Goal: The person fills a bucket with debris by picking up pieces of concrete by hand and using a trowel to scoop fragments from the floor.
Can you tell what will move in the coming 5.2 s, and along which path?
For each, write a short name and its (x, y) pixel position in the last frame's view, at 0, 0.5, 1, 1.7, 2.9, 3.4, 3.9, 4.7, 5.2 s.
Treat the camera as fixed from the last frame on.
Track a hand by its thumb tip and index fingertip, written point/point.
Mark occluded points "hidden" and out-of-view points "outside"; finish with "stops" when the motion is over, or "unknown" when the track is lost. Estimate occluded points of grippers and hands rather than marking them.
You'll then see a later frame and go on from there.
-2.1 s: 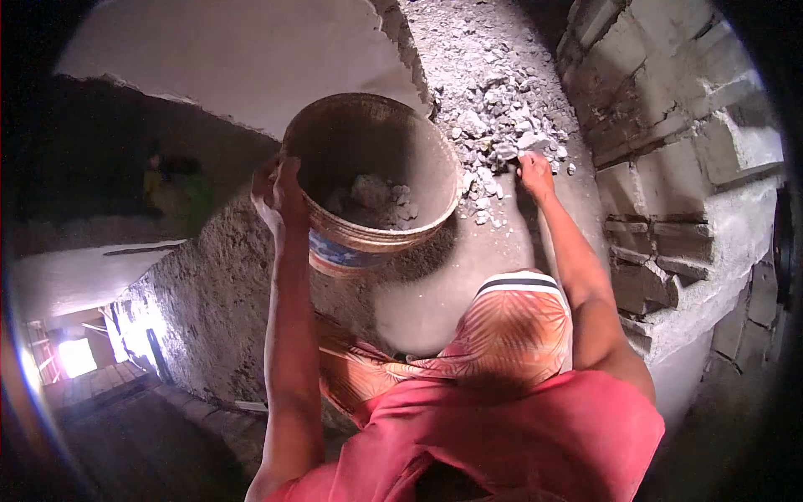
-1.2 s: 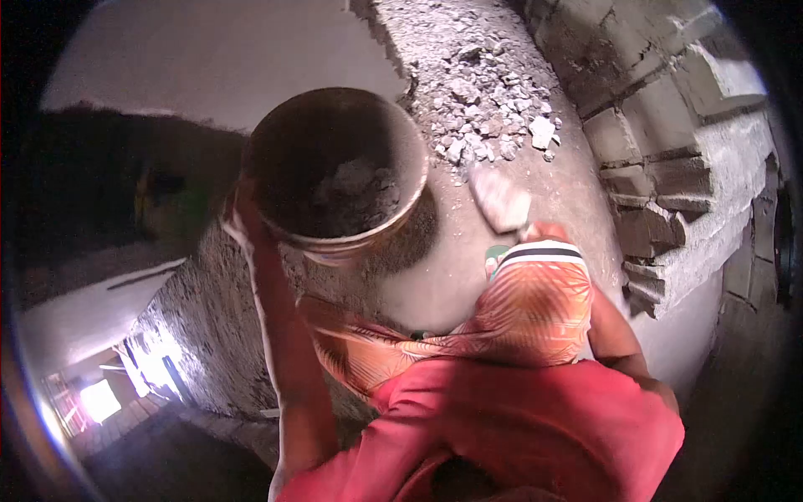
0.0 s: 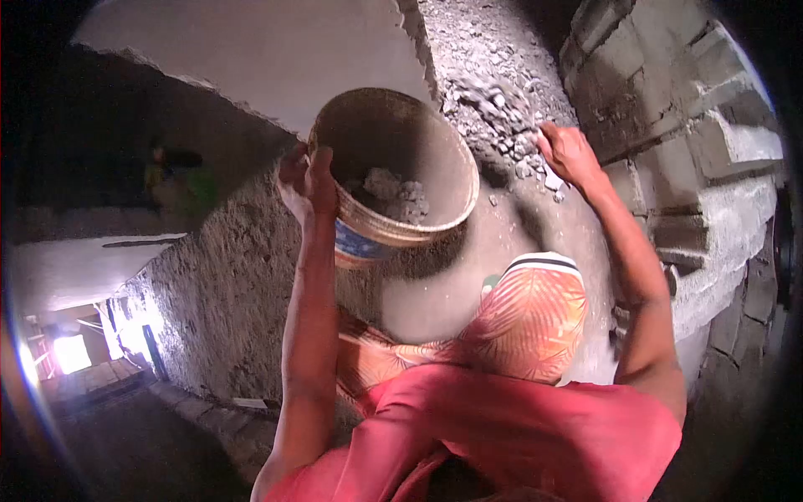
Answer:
dusty plastic bucket with blue label: (391, 173) (379, 175) (368, 176) (394, 162) (367, 179) (353, 180) (368, 173) (398, 173) (387, 169)
metal trowel: (504, 123) (590, 212) (552, 123) (546, 99) (573, 157) (566, 138) (551, 106) (446, 134) (555, 179)
left hand: (322, 149)/(305, 146) (292, 168)/(290, 162) (280, 171)/(280, 165) (327, 141)/(308, 138) (282, 186)/(287, 181) (273, 191)/(276, 184) (281, 178)/(280, 171) (335, 143)/(315, 140) (307, 159)/(303, 152)
right hand: (538, 138)/(545, 132) (596, 246)/(599, 237) (555, 125)/(556, 127) (568, 121)/(570, 115) (582, 167)/(584, 173) (569, 137)/(571, 142) (553, 102)/(554, 103) (501, 178)/(498, 160) (558, 194)/(559, 193)

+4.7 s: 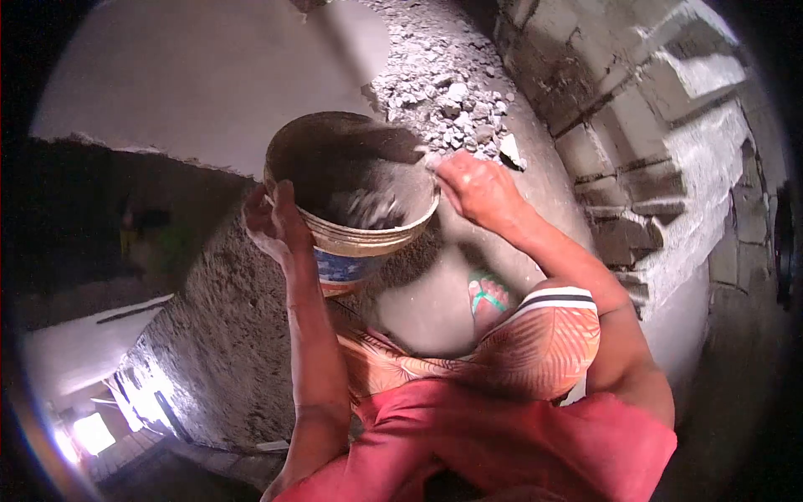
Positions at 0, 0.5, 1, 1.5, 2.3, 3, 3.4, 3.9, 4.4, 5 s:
dusty plastic bucket with blue label: (351, 196) (341, 194) (344, 194) (345, 200) (327, 208) (338, 200) (335, 198) (336, 203) (332, 201) (347, 195)
metal trowel: (389, 146) (515, 160) (486, 119) (489, 97) (488, 157) (470, 129) (459, 120) (432, 125) (445, 142) (457, 130)
left hand: (283, 181)/(265, 182) (261, 202)/(257, 197) (264, 203)/(255, 197) (276, 194)/(258, 194) (245, 236)/(246, 231) (260, 216)/(246, 212) (272, 200)/(254, 201) (270, 207)/(255, 205) (253, 228)/(247, 221) (274, 199)/(261, 199)
right hand: (454, 176)/(447, 158) (521, 174)/(523, 173) (489, 121)/(490, 121) (507, 113)/(509, 109) (494, 170)/(495, 173) (474, 130)/(473, 140) (484, 125)/(485, 133) (472, 169)/(476, 157) (446, 144)/(448, 147) (460, 129)/(463, 134)

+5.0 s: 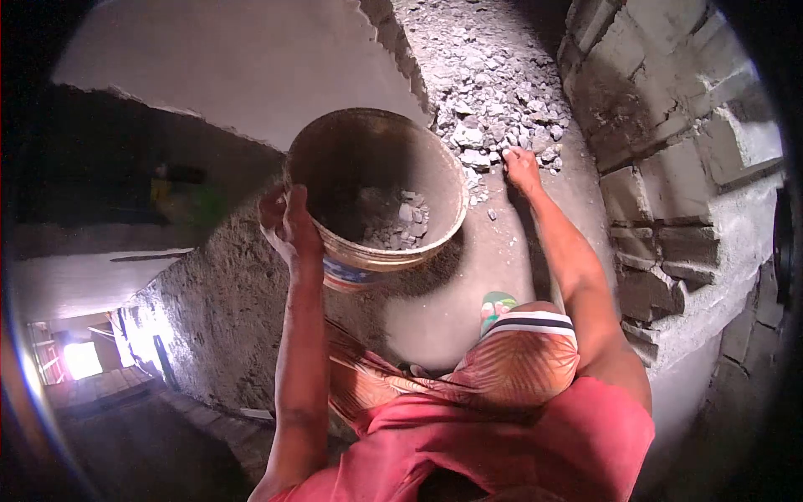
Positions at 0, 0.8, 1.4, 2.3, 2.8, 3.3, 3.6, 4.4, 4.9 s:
dusty plastic bucket with blue label: (375, 195) (368, 201) (364, 201) (372, 195) (360, 206) (367, 213) (357, 205) (364, 195) (364, 193)
metal trowel: (503, 147) (439, 124) (564, 164) (529, 123) (499, 116) (574, 207) (522, 195) (493, 127) (511, 112)
left hand: (299, 186)/(288, 183) (297, 187)/(284, 184) (278, 215)/(278, 205) (292, 197)/(283, 194) (298, 192)/(283, 191) (292, 217)/(280, 210) (274, 220)/(269, 214) (281, 205)/(273, 200) (297, 185)/(279, 183)
right hand: (507, 147)/(509, 152) (493, 183)/(498, 165) (572, 178)/(577, 176) (532, 124)/(533, 130) (523, 143)/(524, 133) (572, 241)/(575, 235) (520, 221)/(524, 218) (494, 127)/(498, 132) (520, 119)/(527, 123)

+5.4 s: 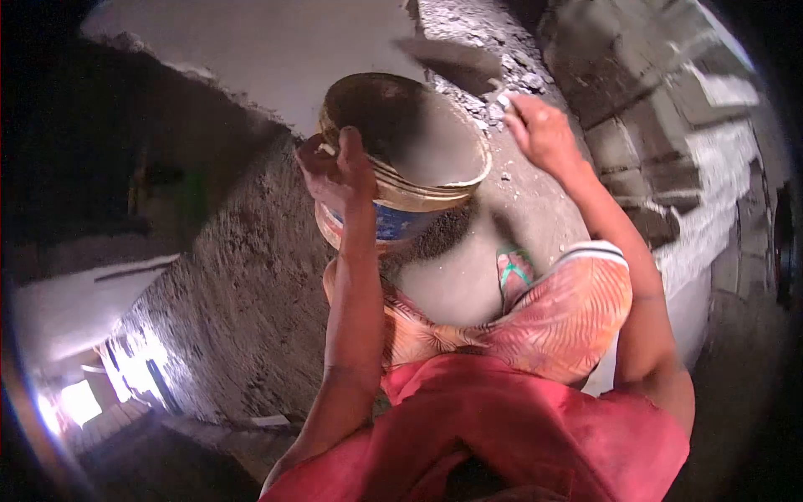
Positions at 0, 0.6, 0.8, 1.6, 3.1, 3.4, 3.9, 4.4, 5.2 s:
dusty plastic bucket with blue label: (401, 158) (359, 164) (353, 168) (382, 147) (338, 215) (338, 197) (345, 202) (354, 202) (366, 193)
metal trowel: (462, 68) (529, 191) (511, 185) (482, 108) (446, 148) (502, 108) (397, 144) (489, 122) (466, 193)
left hand: (349, 133)/(329, 135) (264, 171)/(268, 168) (267, 174)/(271, 172) (302, 151)/(292, 149) (252, 232)/(261, 224) (257, 218)/(269, 207) (261, 215)/(273, 202) (262, 223)/(270, 211) (277, 217)/(281, 211)
right hand: (511, 114)/(512, 94) (527, 212)/(524, 211) (510, 212)/(513, 211) (485, 103)/(487, 115) (465, 163)/(469, 166) (524, 118)/(528, 119) (423, 158)/(425, 161) (510, 143)/(512, 143) (490, 183)/(490, 186)

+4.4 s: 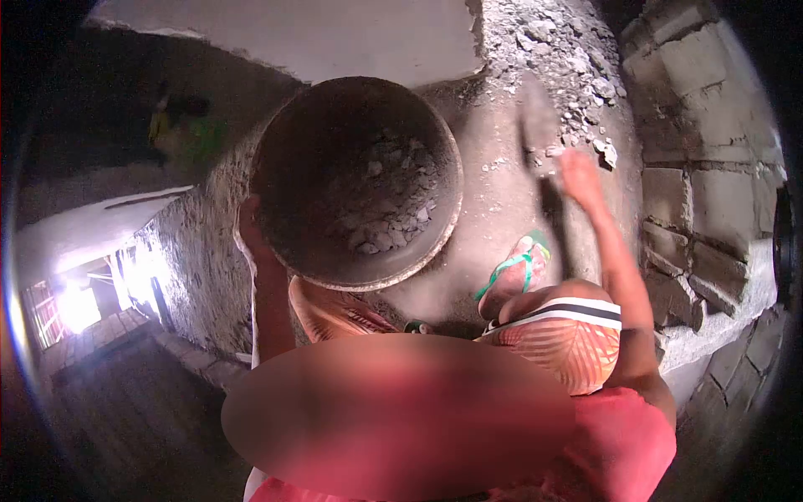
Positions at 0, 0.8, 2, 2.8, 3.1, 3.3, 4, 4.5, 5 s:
dusty plastic bucket with blue label: (356, 184) (369, 180) (409, 155) (398, 148) (409, 139) (423, 128) (426, 130) (429, 135) (432, 135)
metal trowel: (540, 123) (489, 199) (598, 200) (582, 178) (571, 125) (576, 83) (588, 83) (547, 79) (618, 211)
left hand: (249, 196)/(263, 181) (263, 195)/(271, 187) (295, 149)/(295, 151) (283, 154)/(280, 154) (292, 142)/(288, 143) (314, 124)/(301, 117) (336, 113)/(311, 103) (348, 105)/(323, 97) (338, 116)/(318, 107)
right hand: (557, 156)/(559, 156) (520, 196)/(520, 198) (597, 242)/(599, 242) (579, 196)/(573, 207) (571, 129)/(566, 139) (574, 87)/(571, 97) (601, 94)/(597, 105) (579, 134)/(582, 125) (614, 237)/(611, 240)

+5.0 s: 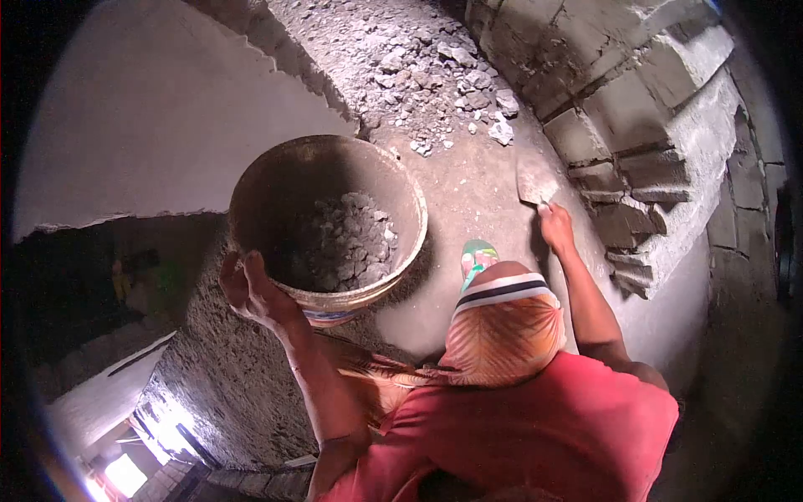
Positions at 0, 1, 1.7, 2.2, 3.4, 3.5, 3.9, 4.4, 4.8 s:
metal trowel: (536, 179) (469, 76) (428, 85) (515, 164) (453, 77) (454, 75) (362, 186) (451, 150) (419, 105)
left hand: (254, 250)/(239, 245) (240, 267)/(234, 257) (251, 244)/(233, 243) (247, 265)/(233, 259) (251, 253)/(236, 249) (250, 254)/(235, 251) (253, 254)/(235, 250) (241, 286)/(231, 275) (244, 277)/(230, 272)
right hand: (543, 203)/(543, 207) (467, 72)/(470, 79) (462, 115)/(469, 116) (521, 182)/(522, 183) (462, 84)/(465, 94) (467, 81)/(473, 95) (432, 211)/(429, 195) (449, 170)/(449, 173) (418, 104)/(419, 114)

